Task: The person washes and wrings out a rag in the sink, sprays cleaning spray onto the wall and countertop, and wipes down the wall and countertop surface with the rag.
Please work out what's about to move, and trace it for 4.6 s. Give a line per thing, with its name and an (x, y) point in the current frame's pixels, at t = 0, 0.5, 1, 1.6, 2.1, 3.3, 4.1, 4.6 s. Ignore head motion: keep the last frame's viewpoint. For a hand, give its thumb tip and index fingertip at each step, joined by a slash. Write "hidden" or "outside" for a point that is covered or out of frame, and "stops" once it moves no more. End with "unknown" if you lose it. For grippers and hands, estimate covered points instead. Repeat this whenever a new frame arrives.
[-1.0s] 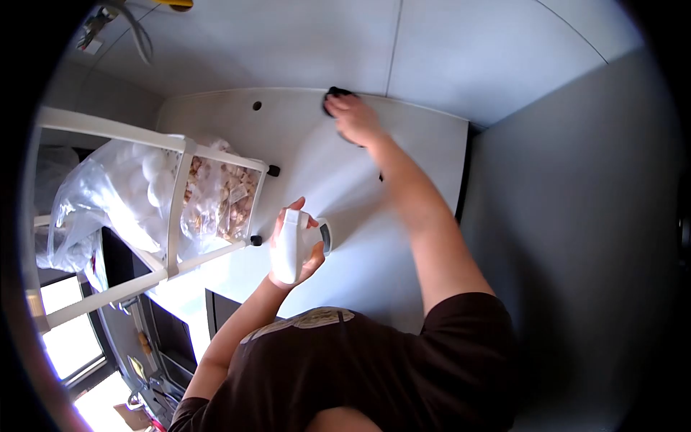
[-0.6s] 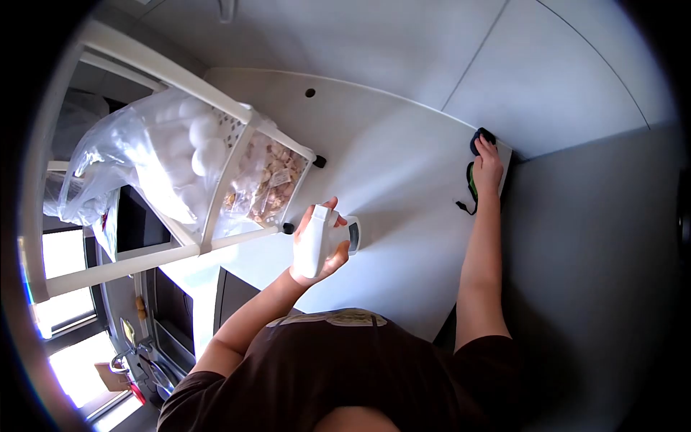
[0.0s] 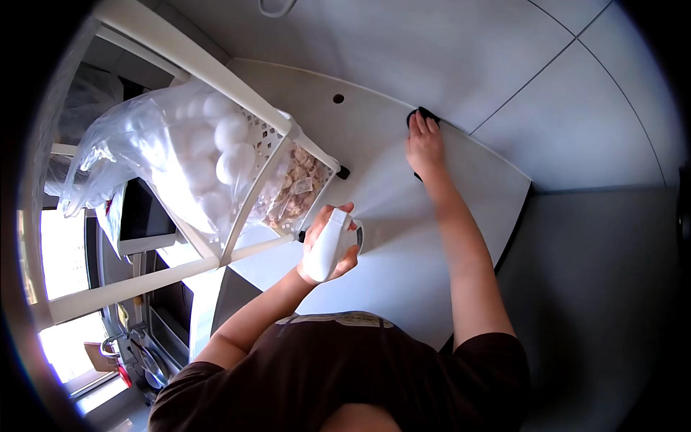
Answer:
black and green rag: (422, 126) (343, 89) (463, 153) (444, 262) (395, 265) (353, 91) (523, 184) (531, 202)
white spray bottle: (337, 242) (338, 240) (340, 238) (273, 293) (224, 257) stops
left hand: (352, 249)/(347, 205) (359, 249)/(353, 207) (357, 245)/(350, 201) (280, 302)/(267, 268) (226, 258)/(210, 242) (337, 255)/(360, 237) (333, 269)/(361, 240) (334, 269)/(361, 241)
right hand: (411, 135)/(415, 117) (326, 105)/(333, 85) (445, 157)/(457, 140) (431, 255)/(461, 238) (400, 268)/(410, 266) (336, 99)/(330, 88) (501, 183)/(508, 168) (515, 193)/(528, 189)

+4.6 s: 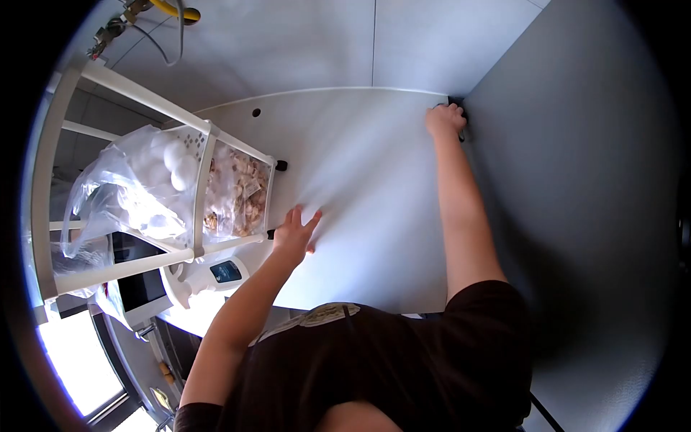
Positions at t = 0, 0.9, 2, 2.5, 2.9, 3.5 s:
black and green rag: (455, 112) (446, 99) (270, 96) (444, 104) (437, 189) (440, 167)
right hand: (435, 112)/(446, 104) (429, 108)/(435, 98) (270, 114)/(261, 112) (429, 113)/(428, 109) (424, 197)/(425, 190) (439, 178)/(443, 166)

